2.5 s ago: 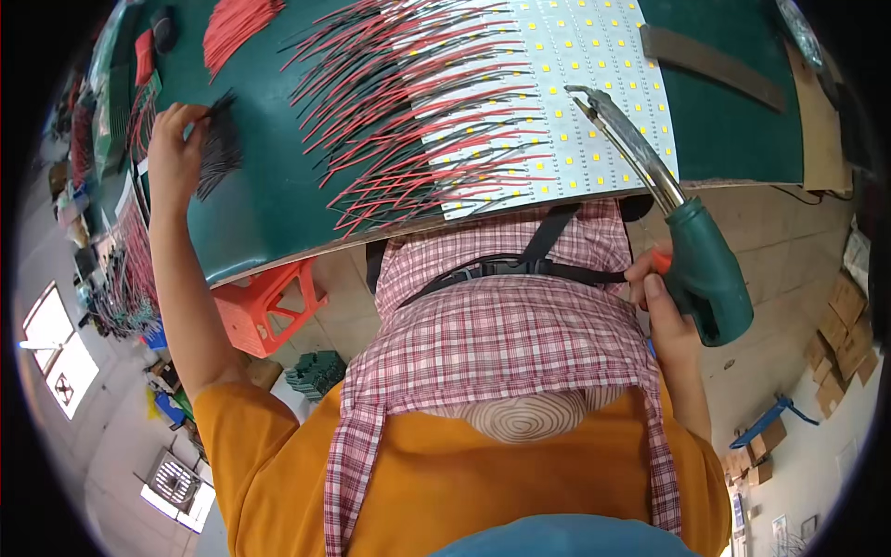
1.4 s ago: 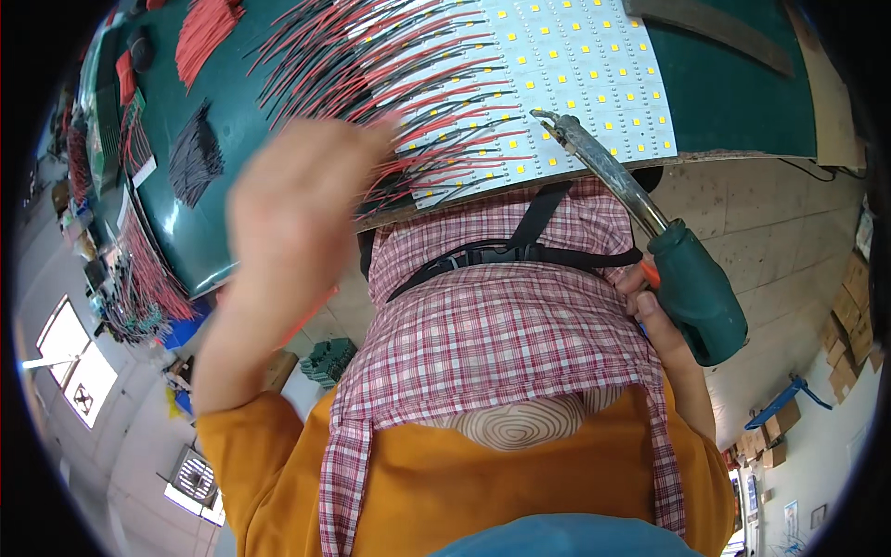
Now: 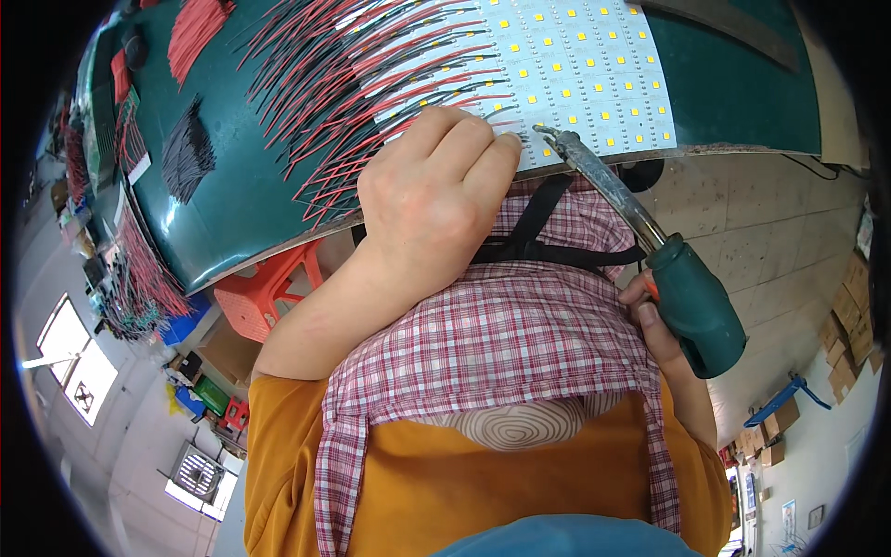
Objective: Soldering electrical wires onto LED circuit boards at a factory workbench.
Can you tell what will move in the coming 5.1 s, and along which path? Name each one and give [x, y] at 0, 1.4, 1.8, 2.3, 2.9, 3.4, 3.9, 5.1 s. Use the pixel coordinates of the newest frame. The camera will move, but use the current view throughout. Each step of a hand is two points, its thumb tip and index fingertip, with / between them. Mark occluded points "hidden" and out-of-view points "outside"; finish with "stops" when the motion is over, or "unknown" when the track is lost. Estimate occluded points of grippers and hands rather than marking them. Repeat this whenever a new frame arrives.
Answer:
green-handled soldering gun: [670, 256] [678, 252] [681, 207] [663, 194] [654, 196] [649, 202] [647, 211] [692, 167]
small bunch of black wires: [507, 136] [518, 154] [191, 128] hidden hidden hidden hidden hidden
small bunch of red wires: hidden hidden hidden outside outside outside [214, 3] [500, 19]
left hand: [491, 165]/[506, 144] [497, 183]/[517, 162] [187, 149]/[184, 141] [201, 4]/outside [199, 14]/[206, 1] [192, 16]/[195, 7] [241, 40]/[234, 42] [472, 43]/[481, 15]
right hand: [629, 310]/[638, 272] [638, 294]/[632, 283] [642, 266]/[639, 236] [633, 255]/[629, 229] [621, 258]/[618, 235] [617, 268]/[621, 229] [615, 274]/[617, 241] [641, 257]/[649, 213]

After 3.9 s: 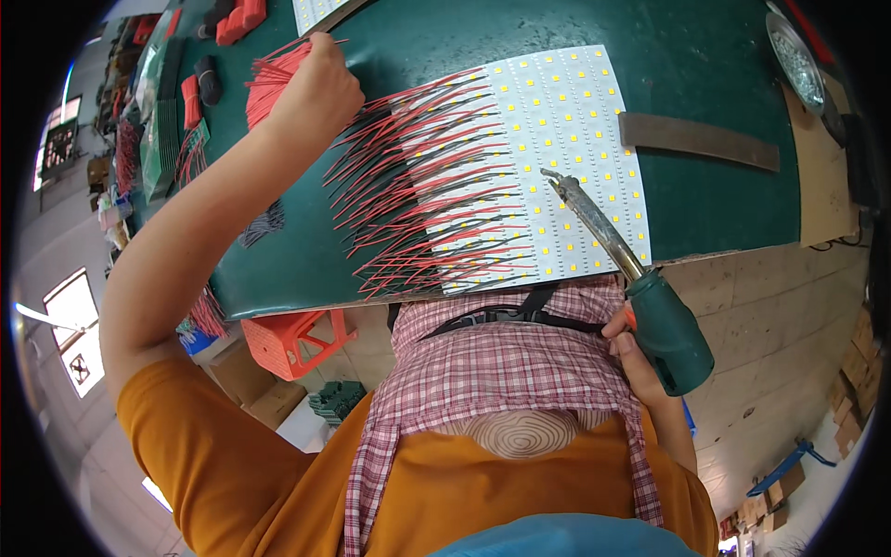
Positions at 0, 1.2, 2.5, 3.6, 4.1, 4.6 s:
green-handled soldering gun: [646, 288] [679, 257] [678, 270] [670, 271] [685, 265] [667, 283]
small bunch of red wires: [299, 53] [540, 135] [546, 148] [546, 154] [543, 150] [547, 162]
left hand: [322, 95]/[315, 94] [517, 151]/[526, 130] [523, 165]/[530, 147] [516, 173]/[532, 150] [517, 166]/[528, 148] [515, 179]/[536, 157]
right hand: [614, 339]/[618, 312] [630, 328]/[639, 293] [631, 332]/[631, 307] [628, 333]/[626, 315] [640, 330]/[645, 294] [624, 342]/[625, 321]

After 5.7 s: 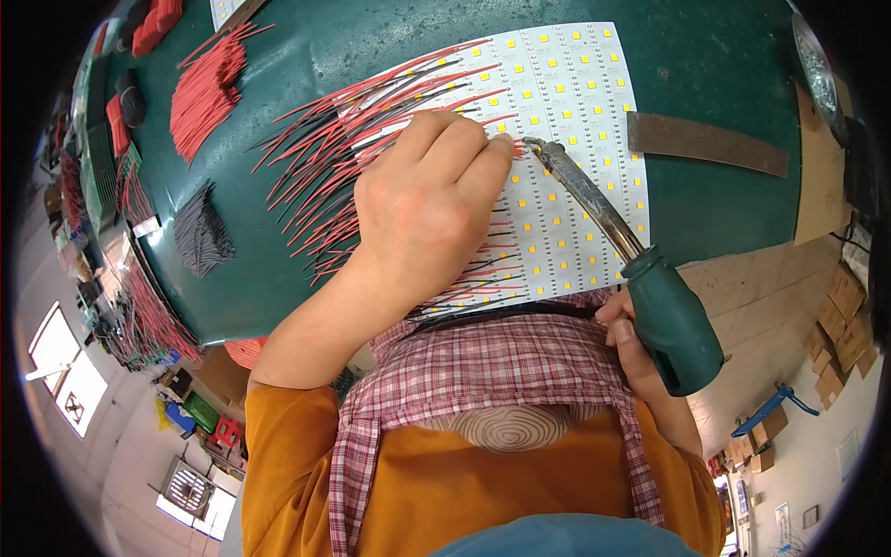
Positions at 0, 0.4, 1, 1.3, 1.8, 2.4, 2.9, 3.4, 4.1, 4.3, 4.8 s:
green-handled soldering gun: [645, 269] [642, 271] [658, 263] [655, 259] [638, 272] [647, 270] [643, 282] [647, 281] [642, 288] [636, 292] [647, 285]
small bunch of red wires: [517, 148] [516, 146] [512, 142] [502, 140] [517, 156] [512, 150] [518, 167] [517, 164] [517, 177] [517, 179] [514, 169]
left hand: [484, 170]/[502, 144] [488, 166]/[503, 143] [483, 158]/[498, 140] [475, 152]/[492, 130] [486, 180]/[503, 155] [483, 176]/[500, 151] [486, 182]/[505, 166] [490, 179]/[503, 166] [488, 193]/[503, 178] [490, 192]/[503, 179] [483, 186]/[498, 171]
right hand: [604, 323]/[615, 294] [604, 325]/[606, 300] [611, 321]/[610, 307] [618, 317]/[613, 300] [610, 317]/[611, 299] [606, 322]/[615, 291] [603, 324]/[612, 307] [606, 322]/[614, 296] [600, 323]/[604, 312] stops

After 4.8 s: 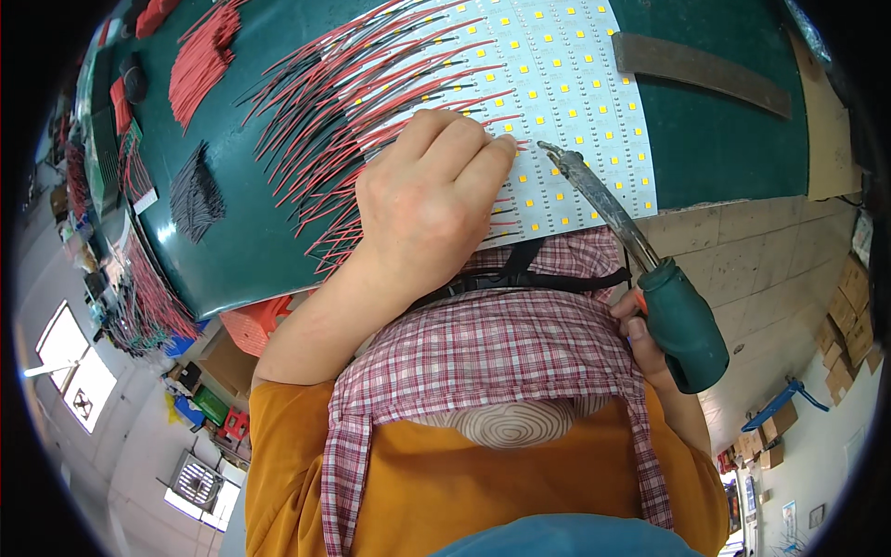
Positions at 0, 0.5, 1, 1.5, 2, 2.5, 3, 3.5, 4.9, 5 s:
green-handled soldering gun: [660, 277] [655, 284] [667, 287] [666, 267] [655, 248] [658, 246] [659, 255] [655, 283] [647, 298] [647, 300]
small bunch of red wires: hidden hidden hidden hidden [229, 23] [217, 22] [246, 5] [530, 184] [529, 199] [528, 200]
left hand: [487, 163]/[503, 146] [493, 180]/[509, 158] [488, 183]/[511, 163] [474, 175]/[480, 166] [219, 34]/[223, 13] [201, 38]/[207, 22] [229, 42]/[240, 26] [502, 199]/[516, 181] [493, 214]/[518, 201] [490, 212]/[517, 199]
right hand: [615, 316]/[617, 300] [615, 319]/[619, 307] [622, 318]/[623, 304] [625, 311]/[625, 296] [620, 300]/[617, 284] [622, 297]/[622, 270] [629, 301]/[634, 257] [617, 321]/[617, 300] [621, 328]/[622, 316] [621, 328]/[621, 317]

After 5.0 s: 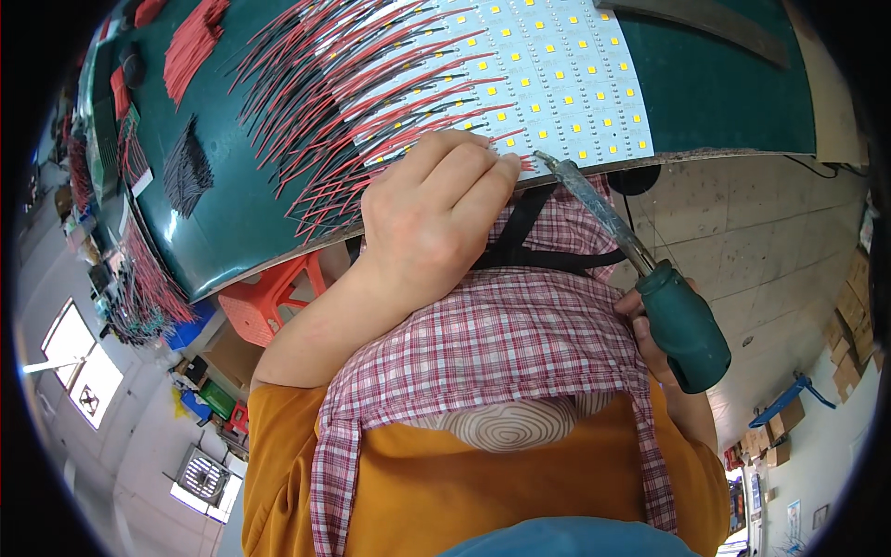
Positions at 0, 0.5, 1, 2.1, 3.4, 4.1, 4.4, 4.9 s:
green-handled soldering gun: [659, 280] [676, 280] [683, 229] [690, 196] [668, 196] [653, 202] [669, 194] [697, 161]
small bunch of red wires: [523, 163] [529, 166] [505, 150] hidden hidden hidden hidden hidden
small bunch of black wires: hidden hidden hidden [205, 125] [195, 125] [169, 141] [220, 102] [483, 20]
left hand: [482, 178]/[510, 161] [492, 180]/[515, 163] [446, 153]/[466, 134] [195, 137]/[194, 130] [176, 145]/[182, 133] [205, 148]/[204, 151] [202, 109]/[212, 98] [435, 44]/[459, 11]
right hand: [631, 310]/[631, 298] [631, 314]/[631, 299] [645, 287]/[647, 258] [654, 261]/[657, 214] [634, 254]/[637, 233] [616, 255]/[615, 233] [631, 255]/[631, 216] [644, 249]/[640, 208]

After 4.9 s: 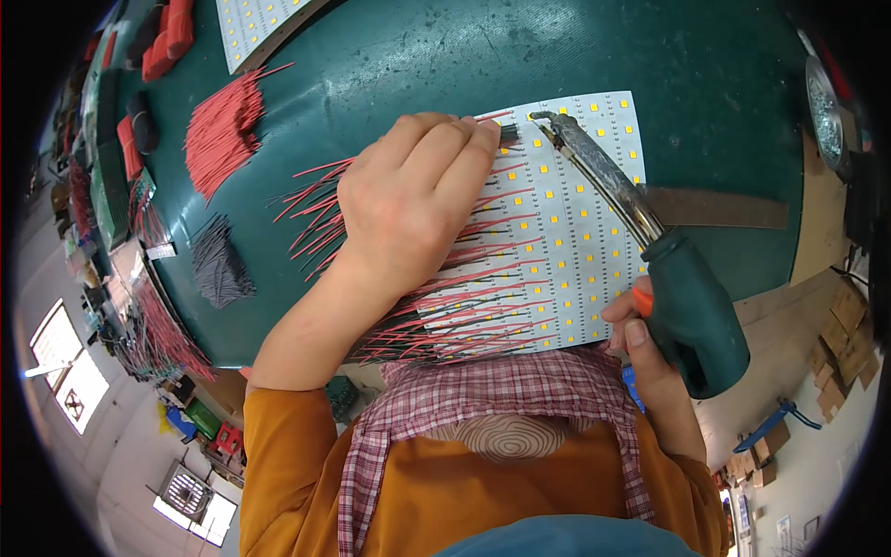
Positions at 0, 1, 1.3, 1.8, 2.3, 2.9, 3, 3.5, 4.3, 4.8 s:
green-handled soldering gun: [668, 252] [673, 269] [648, 282] [639, 285] [652, 286] [633, 298] [645, 295] [646, 297] [650, 301] [648, 306]
small bunch of black wires: [507, 135] [504, 148] [506, 167] [506, 165] [504, 175] [510, 176] [507, 176] [508, 187] stops
left hand: [463, 151]/[488, 126] [466, 170]/[481, 139] [471, 192]/[486, 161] [472, 187]/[489, 156] [469, 190]/[484, 165] [468, 195]/[494, 168] [472, 189]/[489, 165] [468, 202]/[487, 174] [474, 204]/[491, 174] [413, 208]/[431, 176]
right hand: [620, 324]/[619, 291] [620, 341]/[620, 312] [607, 344]/[607, 319] [604, 346]/[613, 317] [605, 343]/[607, 327] [602, 350]/[608, 324] [599, 352]/[605, 325] [614, 334]/[607, 319] [604, 353]/[608, 320] [619, 350]/[615, 319]

